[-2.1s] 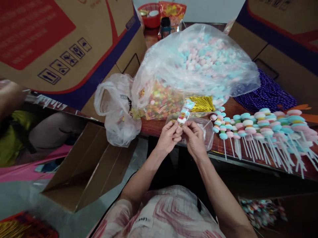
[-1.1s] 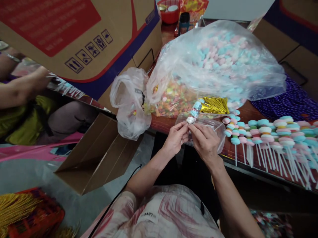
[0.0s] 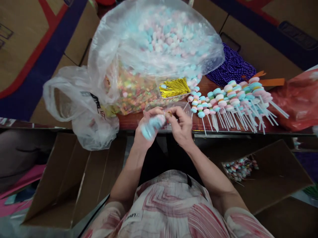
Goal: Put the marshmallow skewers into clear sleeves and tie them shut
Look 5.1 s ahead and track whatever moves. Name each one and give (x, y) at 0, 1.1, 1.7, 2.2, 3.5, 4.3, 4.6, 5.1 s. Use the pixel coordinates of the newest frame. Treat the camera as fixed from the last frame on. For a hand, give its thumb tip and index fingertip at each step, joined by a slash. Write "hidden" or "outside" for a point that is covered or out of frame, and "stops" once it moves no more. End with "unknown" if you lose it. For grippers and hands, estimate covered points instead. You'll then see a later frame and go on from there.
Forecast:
marshmallow skewer with blue base: (198, 106) (198, 106) (198, 106) (198, 106) (198, 106) (198, 106) (206, 105) (185, 118)
clear printed sleeve: hidden (170, 117) (167, 120) (164, 119) (167, 116) (166, 115) (164, 114) (162, 112)
left hand: (149, 107)/(161, 117) (166, 116)/(166, 117) (169, 112)/(165, 111) (166, 113)/(164, 115) (157, 112)/(155, 116) (158, 103)/(155, 109) (153, 101)/(154, 108) (151, 99)/(154, 107)
right hand: (167, 114)/(166, 119) (222, 143)/(221, 142) (170, 120)/(171, 123) (169, 120)/(171, 120) (177, 116)/(183, 128) (201, 120)/(202, 121) (208, 119)/(204, 123) (197, 131)/(194, 133)

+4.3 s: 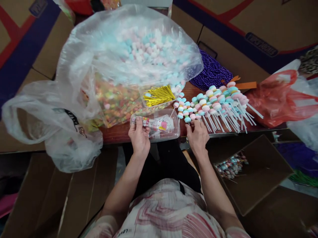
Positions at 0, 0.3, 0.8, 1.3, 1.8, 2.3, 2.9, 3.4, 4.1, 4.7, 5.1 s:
marshmallow skewer with blue base: (185, 111) (190, 110) (170, 126) (189, 116) (183, 114) stops
marshmallow skewer with pink base: hidden hidden hidden hidden hidden (180, 118) (165, 130) (156, 128) (141, 113) (114, 105) (130, 105)
clear printed sleeve: (151, 124) (149, 123) (147, 121) (147, 122) (146, 121) (145, 120) (145, 121) (151, 124) (142, 114) (114, 105) (130, 106)
left hand: (140, 113)/(139, 118) (136, 111)/(139, 117) (134, 109)/(138, 116) (134, 111)/(136, 118) (132, 113)/(135, 118) (132, 110)/(137, 117) (134, 109)/(137, 116) (144, 113)/(148, 119) (152, 119)/(156, 122) (128, 115)/(130, 119) (135, 117)/(136, 121)
right hand: (188, 124)/(189, 125) (194, 123)/(191, 127) (183, 137)/(181, 139) (195, 130)/(191, 129) (193, 125)/(193, 123) (190, 136)/(188, 136) (185, 142)/(182, 141) (171, 139)/(168, 141) (161, 135)/(160, 142) (149, 109)/(150, 116) (153, 95)/(152, 98)

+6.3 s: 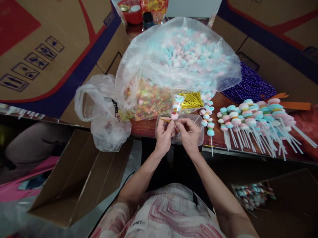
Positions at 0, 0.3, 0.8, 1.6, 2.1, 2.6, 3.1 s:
marshmallow skewer with pink base: (176, 108) (182, 113) (186, 117) (181, 123) (191, 126) hidden hidden
clear printed sleeve: (176, 108) (182, 113) (186, 117) (181, 123) (191, 126) hidden hidden
gold twist tie: (171, 120) (175, 127) (176, 128) (187, 135) (196, 139) hidden hidden
left hand: (176, 121)/(171, 122) (176, 124)/(171, 128) (182, 129)/(179, 129) (177, 120)/(184, 131) (201, 142)/(200, 149) (176, 132)/(179, 129) unknown
right hand: (176, 122)/(177, 125) (177, 126)/(180, 131) (180, 130)/(183, 133) (190, 132)/(187, 137) (200, 146)/(194, 151) (255, 180)/(249, 177) (189, 149)/(187, 147)

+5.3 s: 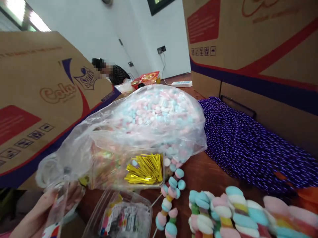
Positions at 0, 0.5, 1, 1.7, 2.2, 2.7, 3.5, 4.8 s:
clear printed sleeve: hidden hidden hidden outside outside (119, 224) (128, 210) (109, 228)

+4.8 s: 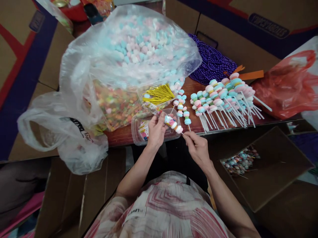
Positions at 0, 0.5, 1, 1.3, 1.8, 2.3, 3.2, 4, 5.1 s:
clear printed sleeve: (165, 118) (166, 117) (162, 117) (163, 115) (158, 115) (159, 112) (158, 112) (154, 109) (133, 104)
marshmallow skewer with white base: (171, 123) (169, 120) (165, 120) (164, 116) (162, 119) (160, 114) (158, 112) (154, 108) (133, 104)
left hand: (166, 110)/(165, 114) (169, 113)/(172, 117) (162, 110)/(165, 116) (170, 115)/(171, 120) (159, 108)/(164, 115) (163, 111)/(169, 117) (169, 116)/(171, 121) (157, 115)/(162, 117) (138, 114)/(142, 114)
right hand: (185, 136)/(182, 140) (178, 132)/(177, 137) (176, 132)/(174, 137) (174, 128)/(170, 131) (174, 133)/(172, 136) (170, 128)/(169, 133) (169, 129)/(166, 133) (164, 128)/(164, 135) (162, 97)/(160, 100)

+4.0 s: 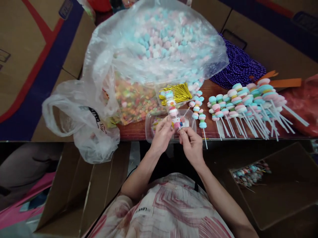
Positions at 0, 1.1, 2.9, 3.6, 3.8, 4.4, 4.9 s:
clear printed sleeve: (172, 109) (151, 101) (165, 106) (170, 112) (163, 107) (162, 110) (175, 118)
marshmallow skewer with white base: (172, 108) (151, 101) (165, 106) (170, 112) (163, 107) (162, 110) (175, 118)
gold twist tie: hidden hidden (155, 119) (165, 125) (165, 125) (163, 129) (178, 133)
left hand: (175, 116)/(179, 119) (156, 112)/(159, 113) (158, 117)/(158, 127) (167, 124)/(167, 123) (164, 119)/(163, 123) (159, 113)/(166, 121) (183, 134)/(184, 136)
right hand: (180, 130)/(179, 138) (178, 98)/(176, 100) (162, 121)/(164, 126) (167, 124)/(168, 127) (169, 124)/(163, 124) (169, 122)/(167, 127) (182, 137)/(180, 144)

